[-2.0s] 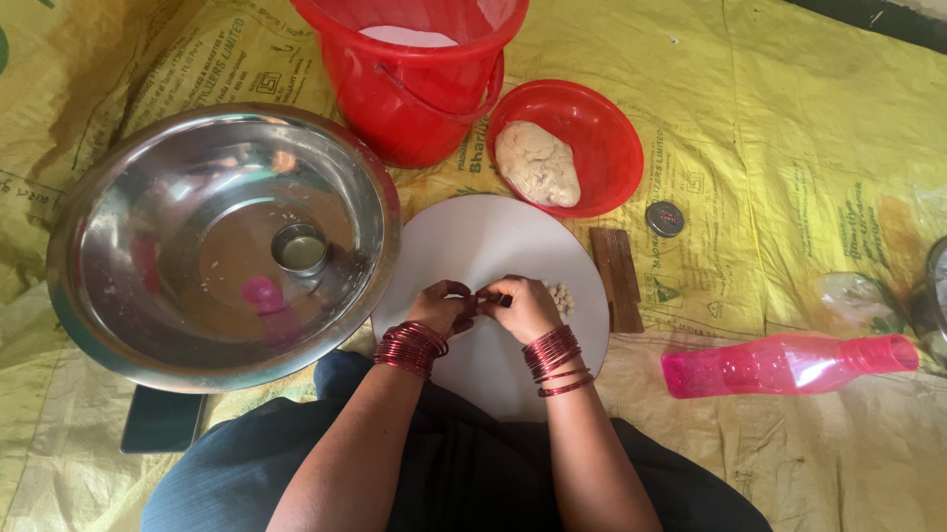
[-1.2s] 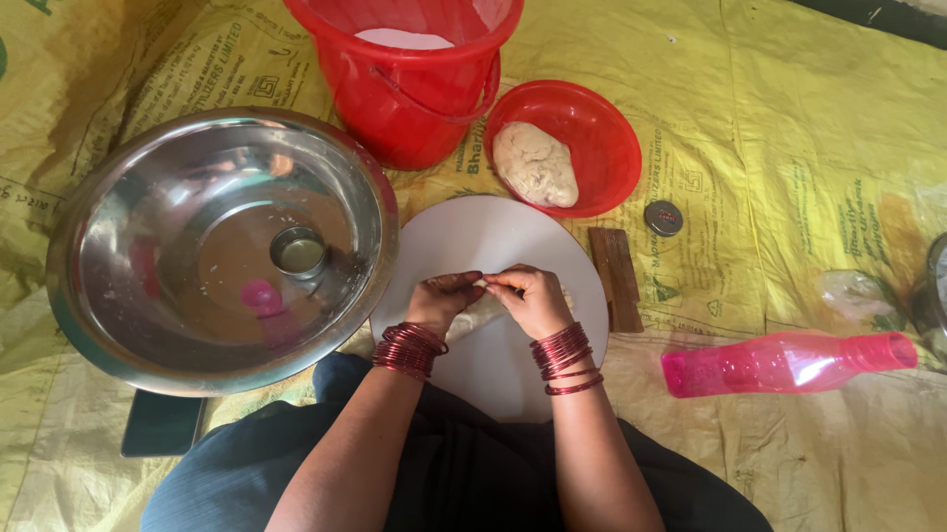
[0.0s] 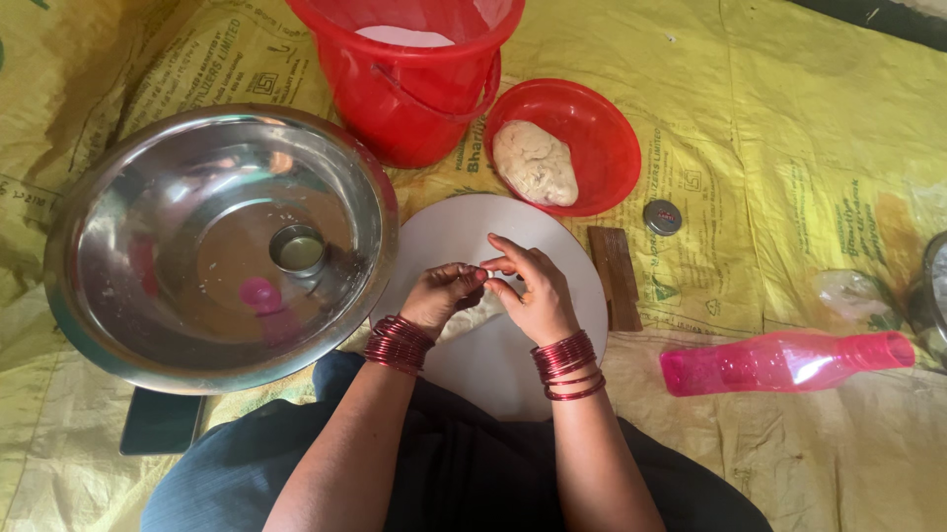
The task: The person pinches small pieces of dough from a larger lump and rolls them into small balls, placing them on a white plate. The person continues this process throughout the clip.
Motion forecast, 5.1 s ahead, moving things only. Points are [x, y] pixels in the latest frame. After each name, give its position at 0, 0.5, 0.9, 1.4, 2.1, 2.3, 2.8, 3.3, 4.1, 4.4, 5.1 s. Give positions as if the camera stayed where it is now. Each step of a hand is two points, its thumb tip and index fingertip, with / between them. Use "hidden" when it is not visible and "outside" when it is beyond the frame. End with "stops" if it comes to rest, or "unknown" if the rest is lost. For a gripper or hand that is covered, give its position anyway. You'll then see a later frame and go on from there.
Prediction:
small dough ball: [490, 273] [487, 279] [493, 280] [588, 262] hidden hidden hidden hidden hidden hidden hidden
small dough ball: hidden hidden hidden hidden hidden hidden [480, 310] [491, 280] [482, 299] [483, 293] [477, 290]
left hand: [484, 272]/[487, 279] [478, 277]/[483, 284] [481, 280]/[483, 288] [479, 299]/[477, 309] [473, 304]/[479, 303] [472, 295]/[469, 299] [461, 290]/[460, 294] [480, 299]/[481, 308] [476, 303]/[471, 294] stops
right hand: [490, 283]/[492, 235] [484, 289]/[496, 228] [492, 285]/[506, 248] [592, 245]/[589, 256] [491, 303]/[498, 291] [485, 303]/[493, 302] [481, 308]/[482, 313] [510, 268]/[497, 281] [484, 306]/[488, 295] [487, 299]/[488, 287] [484, 292]/[483, 290]

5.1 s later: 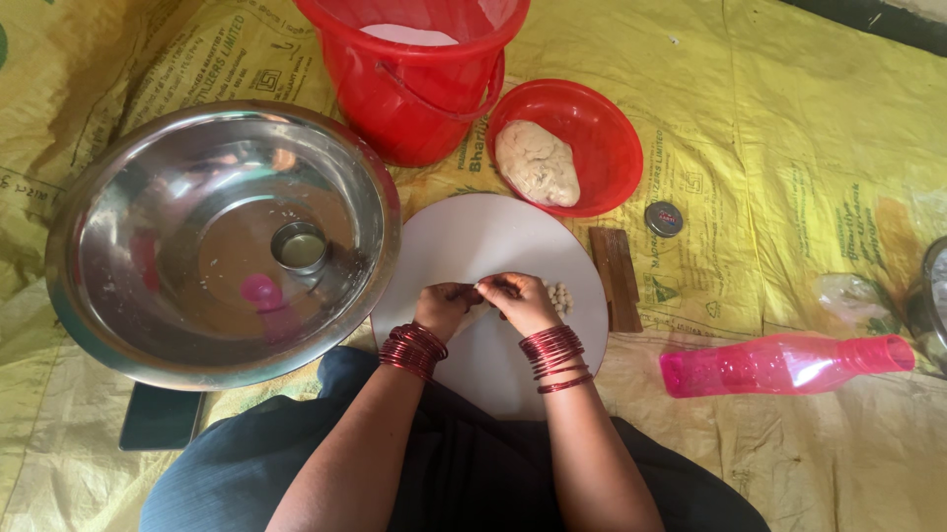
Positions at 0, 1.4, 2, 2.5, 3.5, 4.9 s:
small dough ball: [476, 288] [485, 289] [567, 258] [569, 264] [572, 277] [572, 277]
right hand: [484, 290]/[482, 289] [486, 293]/[493, 267] [556, 251]/[564, 248] [543, 281]/[546, 276] [490, 294]/[487, 285] [493, 286]/[485, 285]

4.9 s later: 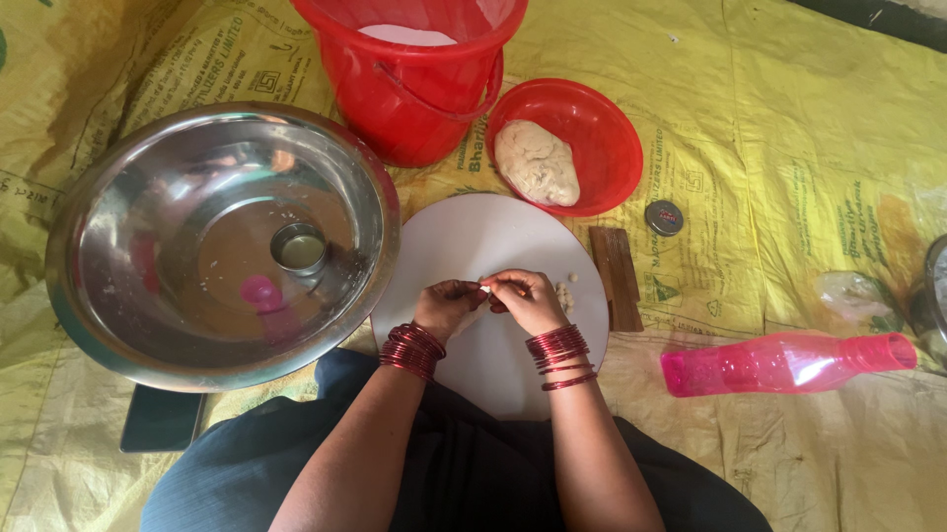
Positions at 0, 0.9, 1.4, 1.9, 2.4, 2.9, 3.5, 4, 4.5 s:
small dough ball: [485, 288] [480, 276] [476, 276] [469, 269] [482, 281] [482, 289] [562, 279] hidden hidden
flattened strip of dough: [469, 316] [469, 316] [469, 316] [469, 316] [469, 316] [469, 316] [469, 316] [482, 296] [469, 311]
left hand: [485, 299]/[480, 293] [470, 283]/[475, 283] [467, 279]/[470, 284] [467, 276]/[471, 281] [472, 282]/[475, 291] [472, 284]/[480, 289] stops
right hand: [492, 285]/[484, 284] [489, 280]/[490, 274] [480, 280]/[485, 271] [478, 278]/[487, 261] [479, 286]/[477, 278] [482, 293]/[488, 284] [557, 292]/[560, 274] [485, 295]/[494, 296] [494, 292]/[491, 298]

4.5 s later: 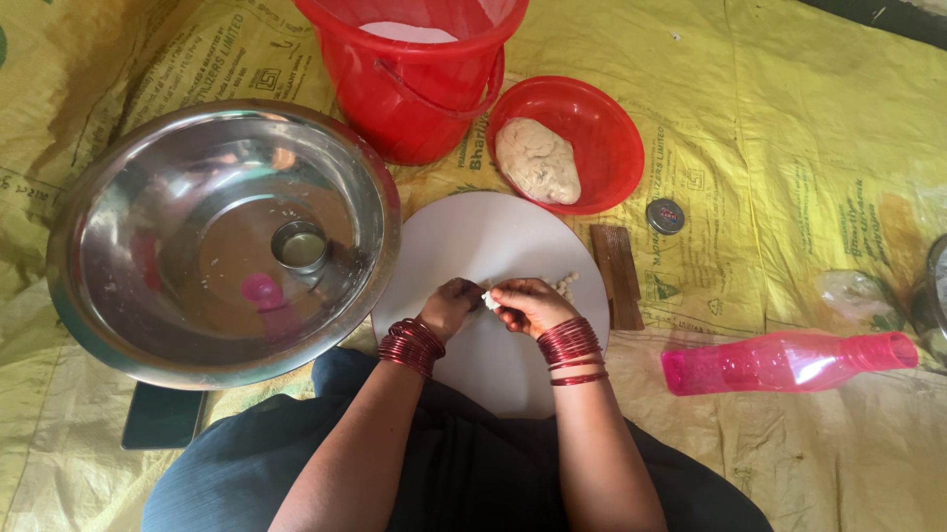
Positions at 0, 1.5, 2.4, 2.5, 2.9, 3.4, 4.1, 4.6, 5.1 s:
small dough ball: [490, 300] [483, 287] [478, 277] [479, 274] [479, 282] [484, 286] [560, 273] [553, 266] [553, 266]
right hand: [497, 291]/[494, 297] [483, 296]/[480, 280] [486, 280]/[480, 275] [487, 279]/[485, 272] [478, 288]/[475, 272] [483, 289]/[486, 287] [553, 277]/[561, 272] [496, 306]/[504, 304] [488, 312]/[495, 316]

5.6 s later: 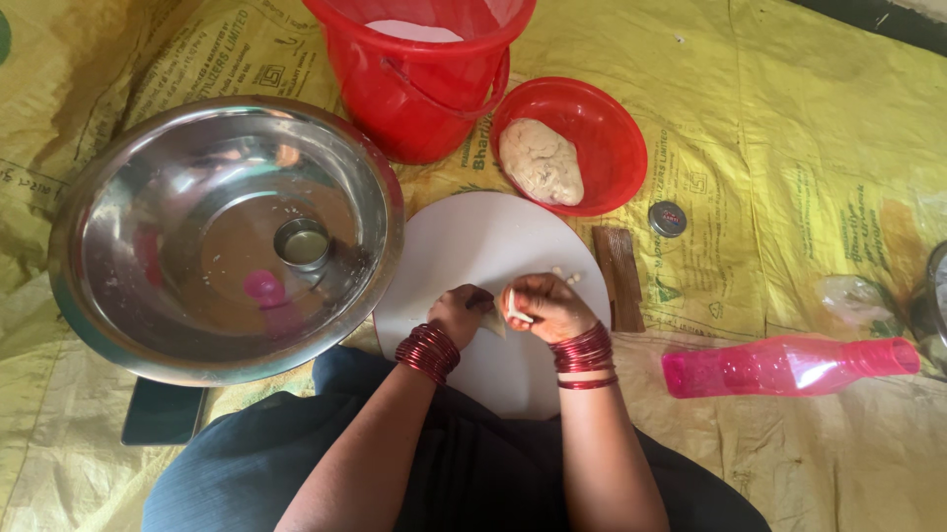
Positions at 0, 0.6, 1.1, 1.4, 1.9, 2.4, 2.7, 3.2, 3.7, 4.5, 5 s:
small dough ball: [515, 307] [484, 281] [482, 286] [493, 292] [489, 282] [485, 284] [482, 283] [484, 290] [489, 293] [521, 273] [570, 281]
left hand: [483, 305]/[484, 298] [478, 287]/[481, 286] [476, 280]/[481, 283] [484, 293]/[486, 287] [485, 291]/[486, 286] [480, 289]/[481, 296] [479, 291]/[483, 298] [480, 293]/[488, 300] [482, 291]/[488, 300] [464, 285]/[474, 301] [489, 311]/[492, 299]
right hand: [519, 294]/[510, 305] [491, 297]/[490, 280] [490, 289]/[484, 288] [497, 287]/[488, 287] [496, 283]/[491, 279] [496, 286]/[498, 283] [487, 290]/[491, 275] [487, 304]/[479, 286] [490, 303]/[490, 286] [517, 277]/[520, 277] [561, 283]/[568, 279]

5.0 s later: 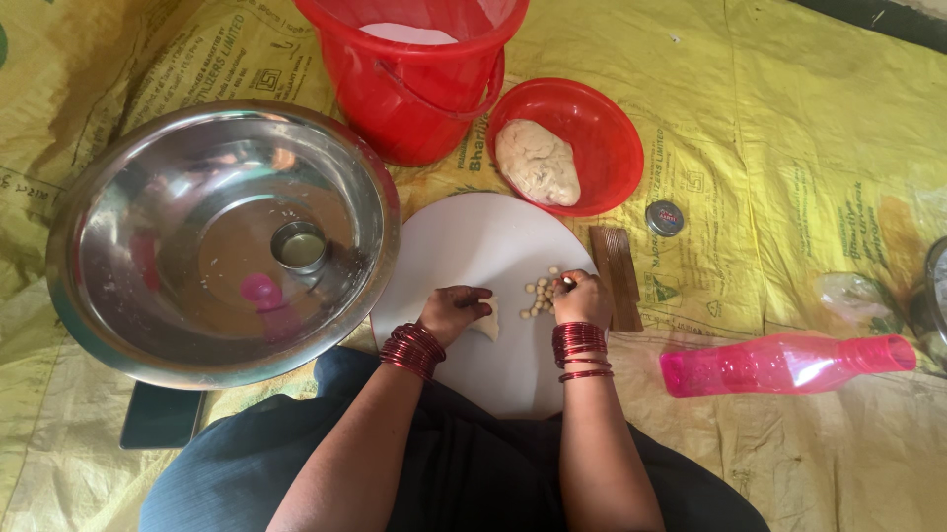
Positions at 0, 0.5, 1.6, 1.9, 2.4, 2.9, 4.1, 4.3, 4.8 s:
small dough ball: hidden hidden hidden [483, 303] [477, 292] [482, 287] [481, 289] [480, 288] [534, 268]
left hand: [486, 310]/[488, 298] [480, 289]/[479, 304] [477, 314]/[473, 281] [481, 314]/[473, 296] [465, 286]/[473, 286] [478, 287]/[481, 289] [474, 289]/[478, 298] [472, 288]/[474, 296] [462, 285]/[468, 302]
right hand: [558, 281]/[564, 278] [481, 310]/[475, 288] [484, 306]/[490, 298] [483, 302]/[486, 307] [490, 279]/[477, 286] [487, 278]/[487, 281] [484, 294]/[484, 260] [482, 296]/[486, 265] [533, 266]/[532, 264]

